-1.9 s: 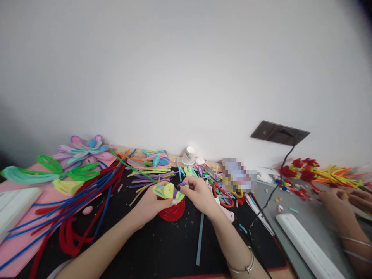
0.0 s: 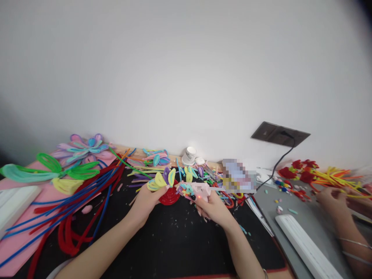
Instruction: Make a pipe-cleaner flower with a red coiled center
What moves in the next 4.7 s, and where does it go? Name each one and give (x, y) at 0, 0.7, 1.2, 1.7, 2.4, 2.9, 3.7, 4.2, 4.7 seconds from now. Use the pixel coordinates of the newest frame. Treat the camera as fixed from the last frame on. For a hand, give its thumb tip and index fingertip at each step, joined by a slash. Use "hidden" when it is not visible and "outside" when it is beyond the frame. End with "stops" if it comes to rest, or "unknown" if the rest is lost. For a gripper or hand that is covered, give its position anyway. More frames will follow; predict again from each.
pink hot glue gun: (198, 191) (198, 191) (199, 192) (201, 192) (209, 199) (219, 206) stops
yellow pipe-cleaner petal: (189, 177) (189, 177) (189, 177) (189, 177) (189, 177) (189, 182) (178, 182) stops
left hand: (170, 185)/(170, 179) (172, 185)/(170, 178) (170, 186)/(169, 179) (170, 183)/(167, 177) (166, 179)/(164, 172) (167, 181)/(166, 174) (171, 185)/(170, 176) stops
right hand: (195, 198)/(199, 207) (196, 200)/(198, 206) (196, 200)/(198, 207) (200, 198)/(202, 207) (215, 190)/(216, 184) (193, 178)/(191, 175) (182, 179)/(187, 179) (181, 181)/(185, 183) (182, 181)/(185, 184)

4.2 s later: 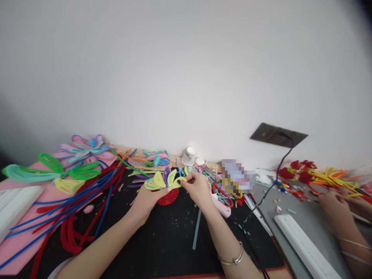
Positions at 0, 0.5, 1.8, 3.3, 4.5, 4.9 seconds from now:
pink hot glue gun: (219, 205) (219, 205) (206, 194) (201, 193) (198, 194) (211, 192)
left hand: (173, 186)/(171, 175) (172, 186)/(170, 176) (169, 182)/(166, 172) (175, 188)/(176, 178) (173, 186)/(174, 178) (167, 180)/(166, 171)
right hand: (181, 181)/(185, 183) (182, 181)/(185, 184) (216, 205)/(213, 195) (197, 200)/(199, 209) (196, 201)/(194, 206) (212, 200)/(208, 197)

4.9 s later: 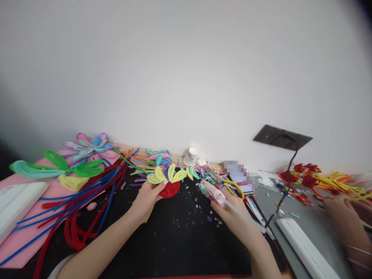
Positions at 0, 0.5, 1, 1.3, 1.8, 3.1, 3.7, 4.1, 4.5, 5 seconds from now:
pink hot glue gun: (214, 193) (205, 206) (205, 210) (205, 210) (205, 210) (205, 210) (205, 210) (205, 210) (205, 210) (211, 197)
yellow pipe-cleaner petal: (180, 176) (175, 169) (175, 170) (176, 172) (180, 178) (181, 186) (182, 186) (182, 186) (182, 178) (182, 171)
light blue pipe-cleaner petal: (195, 173) (195, 173) (194, 172) (195, 173) (190, 178) (179, 182) (178, 182) (178, 182) (176, 177) (176, 171)
left hand: (169, 179)/(168, 171) (165, 175)/(162, 165) (165, 176)/(164, 168) (167, 176)/(166, 170) (170, 180)/(170, 172) (177, 187)/(175, 175) (174, 187)/(174, 178) (175, 187)/(175, 178) (169, 179)/(170, 172) (161, 172)/(171, 170)
right hand: (214, 201)/(210, 198) (213, 214)/(211, 201) (198, 175)/(195, 170) (200, 178)/(198, 174) (193, 176)/(191, 174) (183, 181)/(182, 180) (184, 179)/(186, 180) (184, 179)/(185, 179) (213, 196)/(212, 193) (219, 211)/(213, 195)

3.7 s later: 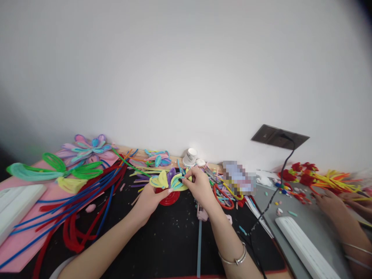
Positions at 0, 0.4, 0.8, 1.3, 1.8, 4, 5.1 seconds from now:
pipe-cleaner flower with red coiled center: (169, 187) (169, 187) (168, 183) (172, 181) (175, 188) (172, 180) (165, 174)
pink hot glue gun: (203, 212) (203, 212) (203, 212) (210, 197) (204, 198) (217, 191) (207, 207)
yellow pipe-cleaner petal: (181, 187) (181, 187) (181, 178) (181, 171) (188, 179) (186, 174) (178, 169)
light blue pipe-cleaner petal: (177, 182) (177, 182) (175, 178) (175, 171) (183, 181) (180, 173) (172, 167)
left hand: (174, 187)/(174, 178) (174, 188)/(174, 179) (168, 179)/(170, 173) (161, 173)/(170, 171) (178, 200)/(182, 181) (175, 191)/(176, 178) (167, 183)/(165, 169)
right hand: (184, 179)/(186, 180) (183, 180)/(185, 179) (212, 196)/(211, 193) (218, 211)/(212, 194) (200, 206)/(198, 208) (219, 202)/(216, 198) (192, 175)/(190, 174)

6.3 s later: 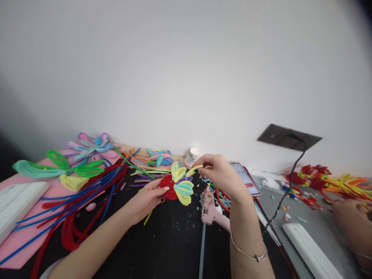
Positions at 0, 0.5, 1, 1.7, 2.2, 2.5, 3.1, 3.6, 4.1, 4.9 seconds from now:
pipe-cleaner flower with red coiled center: (176, 185) (177, 198) (176, 199) (174, 200) (173, 200) (172, 195) (171, 194) (171, 192) (170, 191) (169, 184)
pink hot glue gun: (210, 212) (210, 212) (210, 212) (210, 212) (210, 212) (210, 212) (210, 212) (210, 212) (210, 212) (215, 205)
yellow pipe-cleaner petal: (184, 198) (173, 216) (169, 217) (166, 221) (164, 220) (163, 216) (164, 214) (166, 210) (163, 210) (165, 200)
light blue pipe-cleaner petal: (184, 189) (179, 209) (176, 211) (173, 215) (172, 214) (170, 208) (171, 206) (172, 203) (169, 202) (173, 193)
yellow pipe-cleaner petal: (193, 170) (177, 181) (178, 182) (177, 184) (176, 184) (174, 179) (173, 178) (172, 175) (171, 175) (171, 170)
left hand: (171, 186)/(176, 180) (173, 187)/(178, 184) (172, 187)/(177, 182) (176, 192)/(179, 185) (175, 191)/(176, 185) (174, 187)/(174, 186) (173, 185)/(174, 184) (172, 184)/(174, 179) (171, 184)/(172, 178) (173, 187)/(170, 173)
right hand: (201, 170)/(193, 169) (182, 177)/(180, 175) (184, 176)/(180, 176) (184, 178)/(180, 180) (181, 178)/(178, 178) (195, 165)/(192, 168) (215, 162)/(211, 166) (220, 161)/(218, 167) (223, 162)/(220, 167) (225, 219)/(218, 205)

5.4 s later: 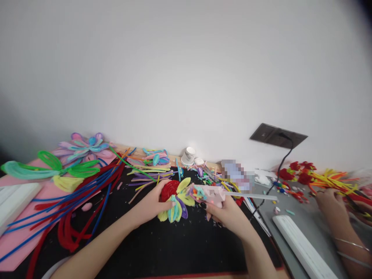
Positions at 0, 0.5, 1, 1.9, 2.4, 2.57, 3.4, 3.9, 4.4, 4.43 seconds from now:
pink hot glue gun: (210, 195) (200, 194) (200, 193) (225, 181) (208, 208) (207, 215) stops
yellow pipe-cleaner petal: (163, 215) (163, 219) (163, 219) (162, 208) (158, 204) (157, 205) (158, 212) stops
light blue pipe-cleaner petal: (174, 211) (174, 216) (175, 215) (171, 206) (168, 202) (168, 205) (169, 214) (170, 208) (168, 211) (168, 211)
left hand: (177, 202)/(177, 183) (177, 206)/(179, 186) (176, 207)/(179, 185) (175, 194)/(177, 180) (171, 189)/(174, 175) (172, 192)/(175, 176) (177, 200)/(181, 182) (176, 193)/(177, 177) (177, 197)/(177, 180) (177, 198)/(178, 180)
right hand: (207, 205)/(206, 209) (199, 204)/(204, 216) (199, 203)/(204, 214) (219, 188)/(217, 189) (219, 221)/(212, 207) (216, 201)/(214, 193) (190, 188)/(194, 190) (185, 192)/(183, 188) stops

